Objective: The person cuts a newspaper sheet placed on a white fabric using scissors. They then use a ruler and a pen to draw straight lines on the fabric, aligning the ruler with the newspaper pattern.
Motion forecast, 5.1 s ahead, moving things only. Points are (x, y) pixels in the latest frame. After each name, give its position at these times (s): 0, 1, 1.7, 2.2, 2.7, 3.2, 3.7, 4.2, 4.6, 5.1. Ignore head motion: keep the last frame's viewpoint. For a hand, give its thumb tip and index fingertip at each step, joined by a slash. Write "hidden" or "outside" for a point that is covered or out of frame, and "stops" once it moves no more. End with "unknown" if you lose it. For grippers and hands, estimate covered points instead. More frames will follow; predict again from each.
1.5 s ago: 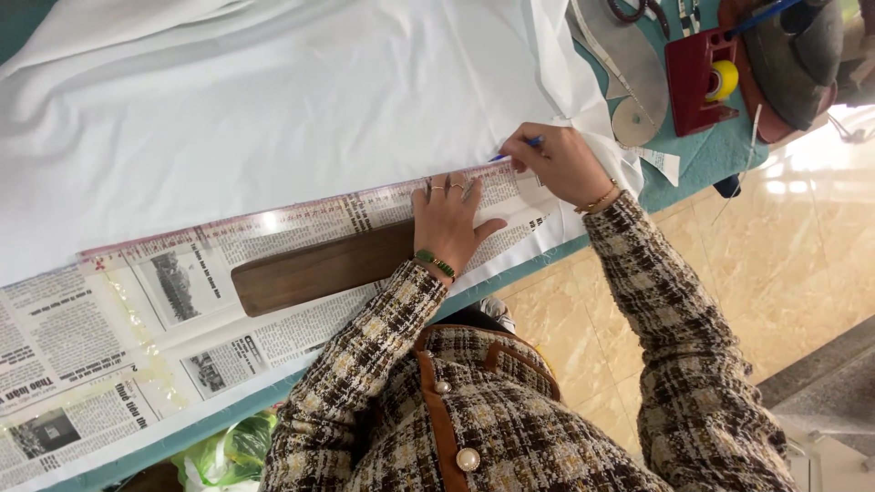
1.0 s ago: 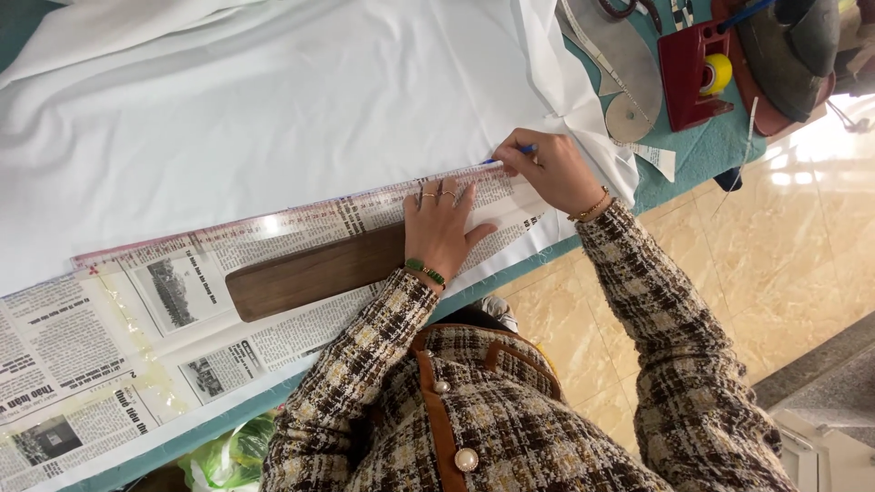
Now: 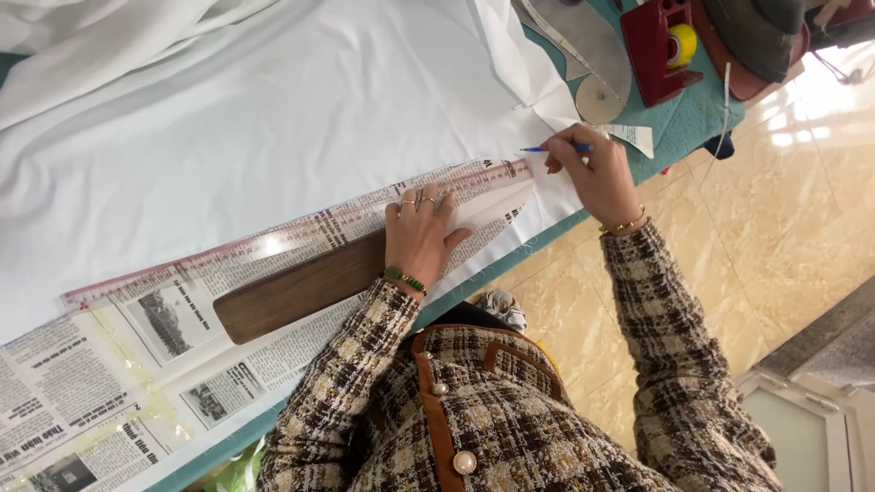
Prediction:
blue pen: (558, 149) (507, 188) (493, 188) (500, 185) (523, 184) (514, 183) (509, 182) (521, 182) (543, 186) (542, 185)
left hand: (472, 229)/(448, 195) (469, 248)/(475, 190) (458, 246)/(477, 193) (463, 251)/(476, 191) (464, 247)/(473, 193) (462, 248)/(474, 193) (462, 246)/(474, 195) (463, 247)/(473, 193) (473, 248)/(478, 189) (494, 235)/(516, 181)
right hand: (548, 141)/(543, 150) (505, 183)/(506, 184) (491, 182)/(493, 183) (500, 181)/(500, 182) (524, 180)/(522, 181) (516, 177)/(513, 179) (508, 176)/(504, 179) (522, 177)/(521, 180) (543, 178)/(540, 182) (546, 180)/(543, 183)

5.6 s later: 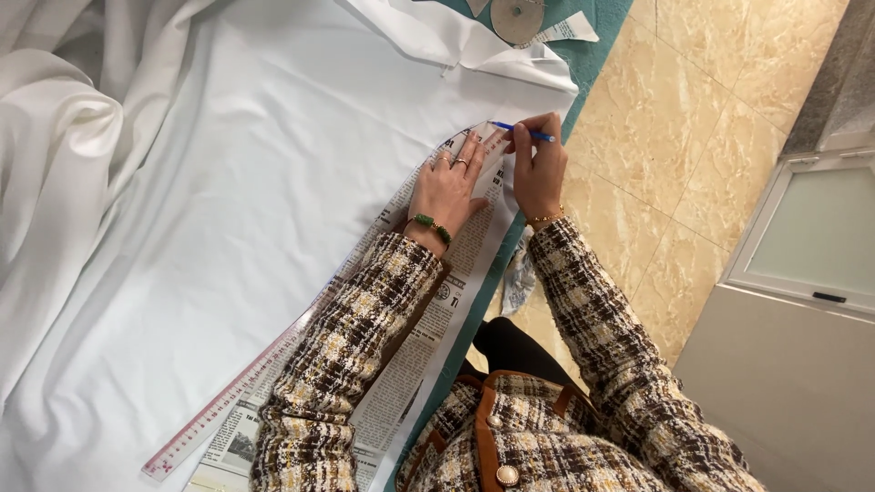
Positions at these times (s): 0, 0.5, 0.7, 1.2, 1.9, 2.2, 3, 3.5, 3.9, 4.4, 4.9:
blue pen: (522, 131) (550, 143) (546, 140) (539, 129) (538, 132) (545, 161) (525, 127) (535, 126) (528, 127) (541, 128) (538, 126)
left hand: (487, 202)/(483, 143) (454, 178)/(481, 138) (459, 175)/(494, 147) (456, 175)/(494, 144) (480, 180)/(494, 146) (492, 186)/(493, 146) stops
right hand: (524, 123)/(523, 126) (556, 135)/(551, 138) (548, 131)/(545, 135) (540, 122)/(538, 124) (541, 124)/(536, 128) (545, 151)/(540, 156) (526, 120)/(523, 121) (537, 118)/(534, 120) (531, 120)/(527, 122) (543, 120)/(538, 122) (540, 119)/(536, 121)

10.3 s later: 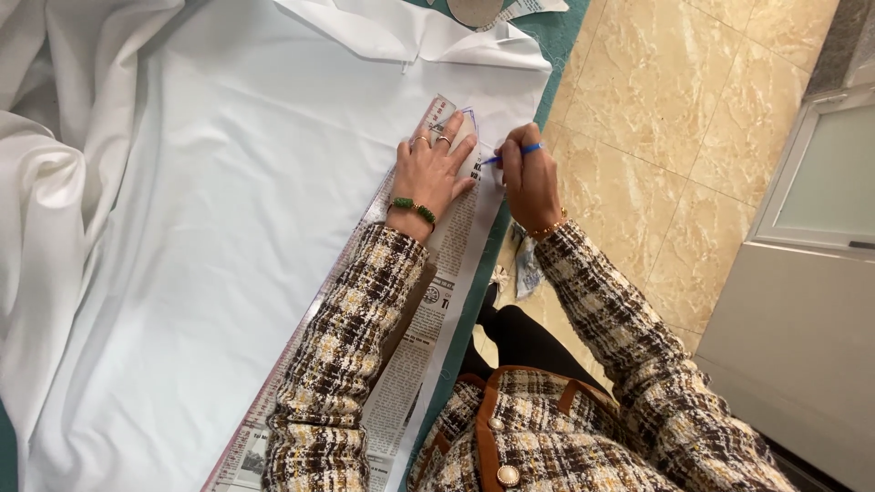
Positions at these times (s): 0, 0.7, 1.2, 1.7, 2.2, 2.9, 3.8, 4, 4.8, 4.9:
blue pen: (510, 154) (502, 204) (460, 160) (392, 146) (502, 92) (501, 151) (484, 174) (487, 174) (507, 244) (504, 247)
clear ruler with red markings: (323, 297) (324, 298) (324, 315) (292, 332) (378, 367) (453, 414) (408, 373) (408, 369) (419, 363) (418, 364)
left hand: (472, 179)/(473, 137) (472, 184)/(476, 138) (507, 252)/(501, 213) (520, 267)/(489, 251) (485, 382)/(431, 385) (436, 436)/(422, 449) (419, 391)/(415, 399) (452, 308)/(441, 305) (476, 303)/(450, 293) (476, 304)/(451, 294)
right hand: (506, 137)/(503, 146) (497, 199)/(496, 200) (451, 170)/(444, 160) (399, 177)/(388, 149) (482, 133)/(486, 114) (502, 142)/(488, 160) (483, 200)/(461, 188) (482, 197)/(462, 188) (504, 245)/(503, 250) (503, 247)/(501, 252)

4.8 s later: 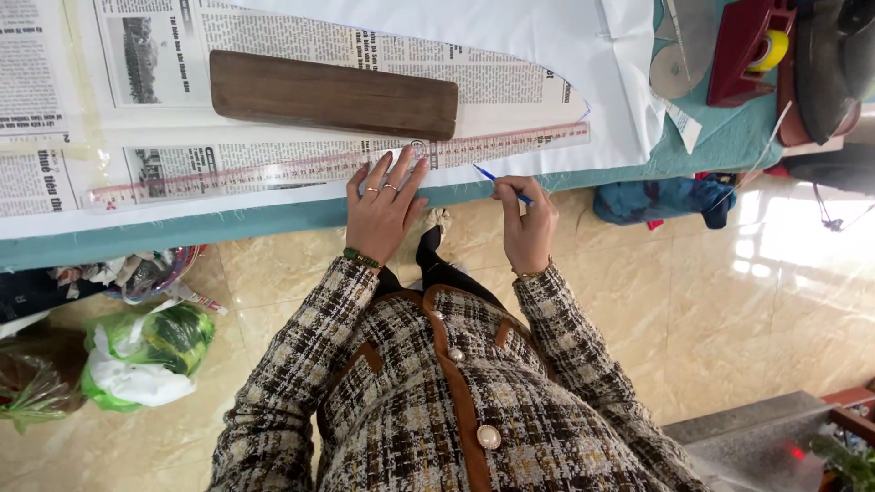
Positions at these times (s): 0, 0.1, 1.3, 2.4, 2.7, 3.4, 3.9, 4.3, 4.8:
blue pen: (503, 184) (499, 185) (510, 182) (534, 173) (556, 162) (553, 164) (532, 174) (442, 186) (432, 187)
clear ruler with red markings: (342, 165) (340, 166) (359, 166) stops
left hand: (427, 195)/(429, 161) (426, 196)/(428, 163) (470, 201)/(469, 155) (491, 157)/(502, 145) (491, 144)/(511, 144) (489, 146)/(532, 141) (465, 177)/(484, 166) (372, 173)/(387, 166) (376, 172)/(393, 166)
right hand: (501, 183)/(495, 185) (499, 183)/(492, 185) (508, 178)/(502, 187) (536, 164)/(528, 172) (561, 153)/(554, 161) (555, 154)/(550, 163) (530, 167)/(524, 170) (439, 183)/(439, 185) (431, 182)/(432, 186)

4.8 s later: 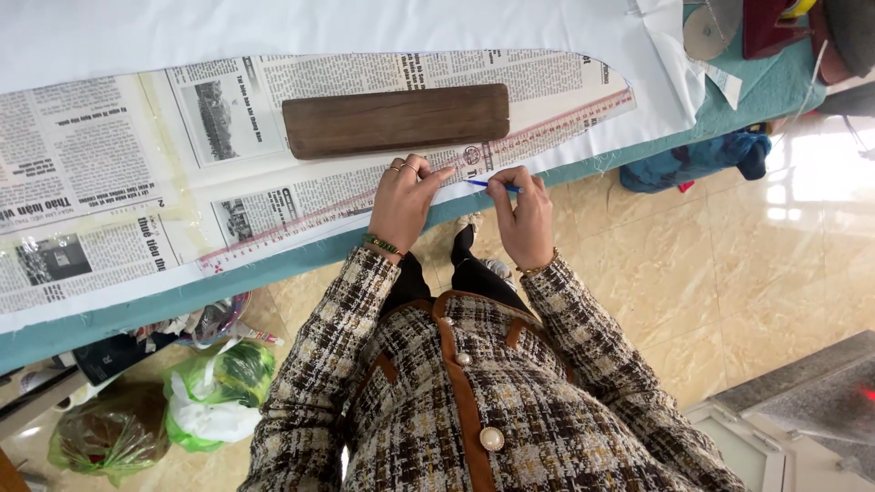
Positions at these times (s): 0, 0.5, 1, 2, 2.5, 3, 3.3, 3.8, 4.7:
blue pen: (495, 186) (522, 176) (524, 174) (534, 170) (569, 154) (519, 175) (484, 207) (470, 211) (459, 205)
clear ruler with red markings: (421, 179) (422, 182) (421, 180) (426, 180) (414, 180) (408, 177) stops
left hand: (435, 181)/(451, 173) (446, 176)/(464, 171) (449, 169)/(478, 161) (452, 179)/(480, 163) (411, 192)/(425, 182) (378, 199)/(393, 187) (366, 188)/(399, 184) (378, 197)/(408, 192) (381, 204)/(413, 192)
right hand: (494, 181)/(494, 185) (523, 169)/(524, 175) (527, 166)/(525, 172) (531, 162)/(534, 166) (569, 149)/(565, 155) (525, 170)/(514, 173) (495, 206)/(483, 199) (469, 215)/(471, 200) (457, 205)/(459, 190)

